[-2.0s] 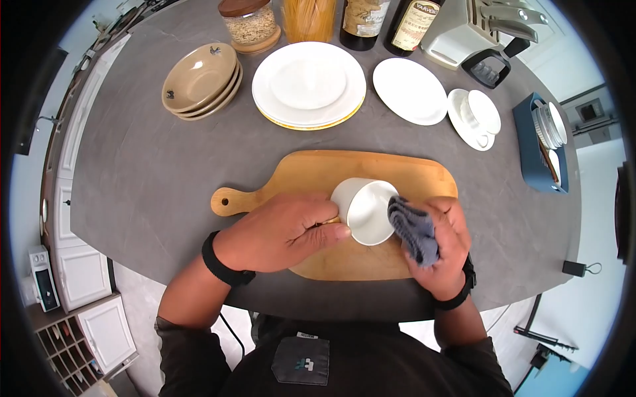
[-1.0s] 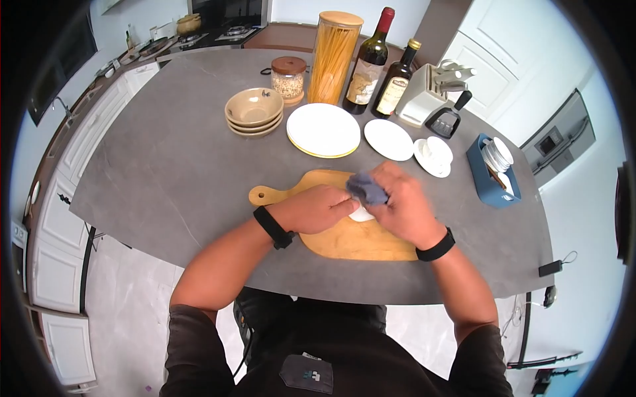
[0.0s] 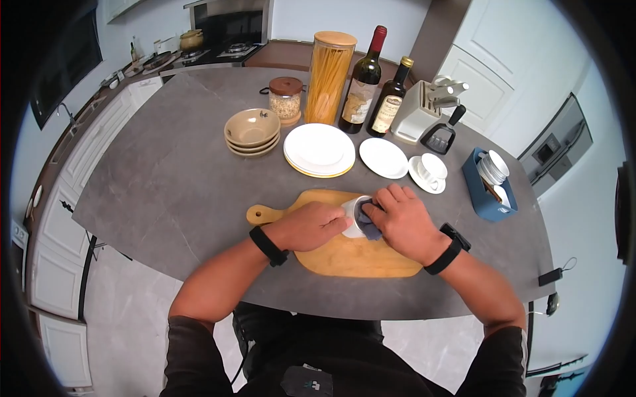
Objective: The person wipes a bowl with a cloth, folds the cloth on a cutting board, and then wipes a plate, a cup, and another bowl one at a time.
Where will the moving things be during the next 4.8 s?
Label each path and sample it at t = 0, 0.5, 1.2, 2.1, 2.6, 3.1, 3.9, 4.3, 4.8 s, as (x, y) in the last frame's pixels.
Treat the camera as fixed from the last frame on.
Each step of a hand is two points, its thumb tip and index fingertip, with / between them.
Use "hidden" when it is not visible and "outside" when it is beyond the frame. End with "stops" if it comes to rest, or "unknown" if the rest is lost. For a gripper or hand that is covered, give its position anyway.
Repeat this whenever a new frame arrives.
white cup with gold handle: (355, 216) (361, 216) (360, 217) (362, 209) (372, 236) (370, 232) (362, 231) (362, 211) (363, 228)
dark blue-gray cloth: (368, 220) (399, 231) (383, 247) (356, 249) (393, 222) (387, 216) (384, 218) (388, 228) (394, 228)
left hand: (351, 223)/(333, 229) (350, 223)/(334, 227) (348, 218)/(336, 237) (350, 218)/(344, 240) (355, 226)/(343, 243) (356, 214)/(346, 223) (364, 259)/(359, 205) (372, 232)/(361, 189) (369, 252)/(363, 204)
right hand: (381, 225)/(370, 210) (394, 220)/(387, 215) (380, 236)/(379, 221) (367, 258)/(369, 224) (395, 223)/(395, 205) (383, 214)/(378, 204) (373, 221)/(373, 206) (383, 215)/(377, 201) (391, 226)/(390, 215)

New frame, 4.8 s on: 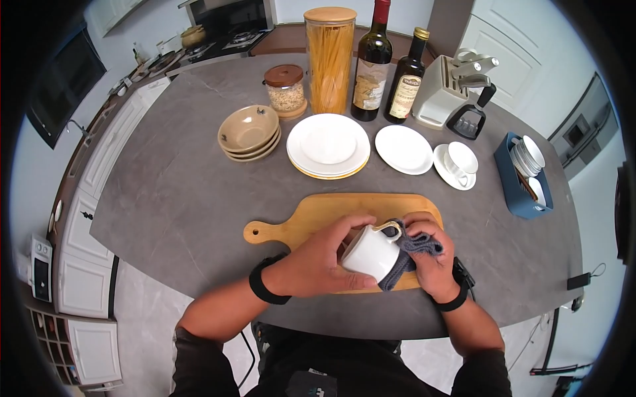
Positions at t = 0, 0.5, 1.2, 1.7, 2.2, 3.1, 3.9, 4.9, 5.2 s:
white cup with gold handle: (371, 253) (361, 243) (366, 266) (364, 262) (363, 253) (364, 240) (372, 253) (372, 265) (359, 253)
dark blue-gray cloth: (409, 250) (395, 264) (406, 251) (406, 250) (403, 254) (394, 282) (419, 241) (395, 246) (389, 255)
left hand: (374, 286)/(373, 220) (364, 275)/(364, 213) (358, 295)/(380, 239) (361, 294)/(376, 233) (359, 287)/(370, 221) (363, 260)/(361, 208) (366, 278)/(371, 219) (371, 296)/(372, 214) (368, 292)/(366, 209)
right hand: (407, 247)/(406, 235) (402, 272)/(394, 264) (405, 257)/(396, 255) (405, 255)/(398, 252) (408, 253)/(399, 243) (400, 279)/(385, 264) (409, 248)/(422, 227) (383, 281)/(377, 238) (371, 303)/(362, 269)

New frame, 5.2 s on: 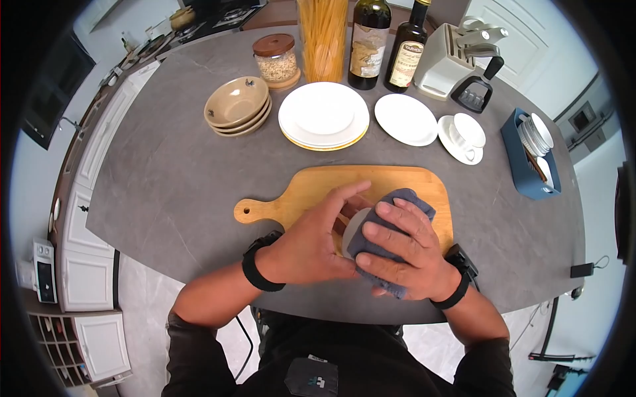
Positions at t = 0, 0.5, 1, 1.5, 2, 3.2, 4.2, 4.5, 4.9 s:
white cup with gold handle: (358, 233) (359, 232) (365, 237) (373, 237) (375, 229) (366, 215) (389, 223) (380, 213) (368, 218)
dark blue-gray cloth: (392, 236) (391, 237) (394, 234) (406, 219) (416, 202) (404, 227) (427, 206) (426, 212) (422, 218)
left hand: (368, 277)/(366, 183) (369, 277)/(365, 183) (370, 275)/(366, 183) (368, 274)/(368, 184) (370, 266)/(363, 180) (369, 254)/(360, 177) (378, 260)/(369, 196) (375, 254)/(368, 182) (370, 261)/(356, 175)
right hand: (372, 290)/(361, 253) (373, 289)/(364, 252) (385, 270)/(377, 228) (396, 260)/(387, 214) (445, 200)/(411, 180) (389, 245)/(397, 202) (405, 232)/(409, 186) (404, 231)/(413, 184) (389, 233)/(405, 187)

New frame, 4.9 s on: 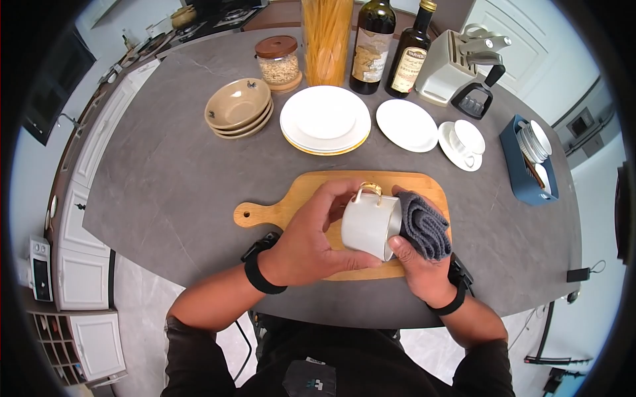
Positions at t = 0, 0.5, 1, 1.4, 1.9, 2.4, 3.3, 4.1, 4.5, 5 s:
white cup with gold handle: (371, 224) (381, 246) (375, 246) (365, 233) (365, 244) (368, 231) (370, 242) (361, 226) (356, 214) (358, 210)
dark blue-gray cloth: (423, 225) (417, 235) (420, 243) (429, 229) (405, 245) (421, 232) (417, 236) (402, 237) (387, 248) (400, 232)
left hand: (372, 267)/(360, 182) (379, 286)/(386, 202) (375, 283)/(374, 203) (365, 266)/(374, 199) (369, 274)/(385, 205) (373, 260)/(372, 191) (372, 280)/(373, 206) (368, 255)/(363, 195) (365, 246)/(360, 194) (371, 242)/(359, 189)
right hand: (391, 240)/(407, 195) (429, 214)/(397, 207) (419, 243)/(404, 221) (428, 233)/(432, 206) (387, 252)/(390, 233) (428, 208)/(412, 208) (402, 232)/(403, 220) (388, 245)/(397, 212) (383, 255)/(378, 227) (391, 242)/(396, 210)

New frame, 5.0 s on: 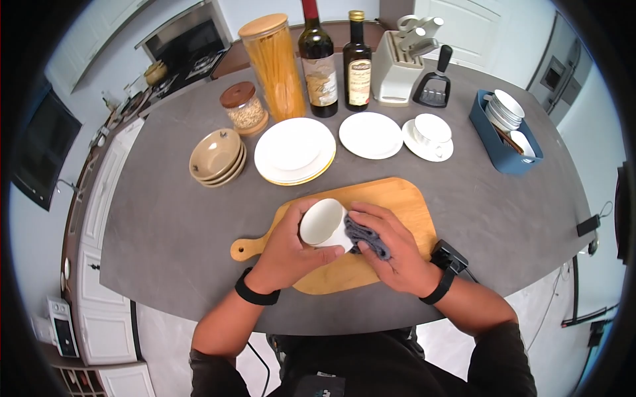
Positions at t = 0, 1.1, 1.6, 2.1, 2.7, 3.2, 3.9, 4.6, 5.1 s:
white cup with gold handle: (326, 225) (325, 223) (325, 223) (325, 223) (325, 223) (343, 144) (368, 127) stops
dark blue-gray cloth: (366, 236) (386, 210) (388, 212) (390, 214) (389, 226) (389, 231) (387, 232) (388, 232) (451, 171)
left hand: (342, 251)/(325, 207) (334, 255)/(324, 197) (333, 254)/(318, 194) (331, 251)/(314, 192) (335, 249)/(316, 199) (363, 173)/(337, 124) (382, 144)/(359, 114) (377, 155)/(357, 126) (298, 262)/(290, 225)
right hand: (363, 247)/(354, 218) (404, 229)/(390, 200) (401, 225)/(384, 196) (396, 221)/(380, 192) (399, 247)/(384, 224) (406, 258)/(393, 235) (410, 259)/(399, 233) (405, 257)/(395, 233) (447, 200)/(455, 170)

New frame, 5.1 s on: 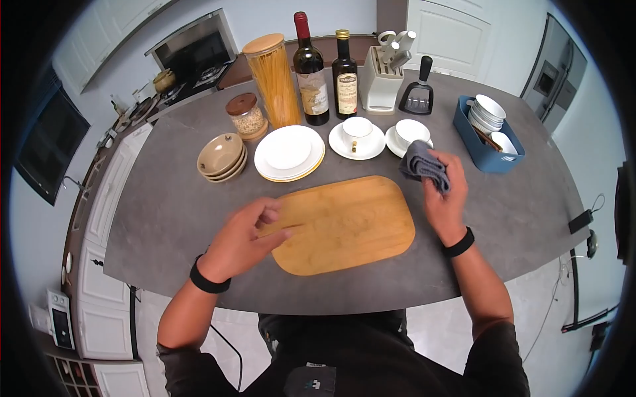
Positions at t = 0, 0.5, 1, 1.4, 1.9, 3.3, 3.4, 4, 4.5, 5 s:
dark blue-gray cloth: (423, 166) (366, 211) stops
left hand: (284, 238)/(279, 207) (251, 239)/(259, 222) (260, 244)/(259, 219) (299, 271)/(304, 242) (288, 313)/(294, 284) (260, 285)/(257, 251) (268, 285)/(262, 245) (271, 277)/(263, 244) (273, 294)/(272, 262) (268, 298)/(272, 267)
right hand: (417, 188)/(421, 161) (386, 243)/(367, 226) (404, 337)/(403, 333) (411, 372)/(409, 365) (409, 381)/(407, 372) (404, 396)/(406, 383) (404, 395)/(406, 383) outside/(399, 384) outside/(389, 389) (386, 393)/(390, 386)

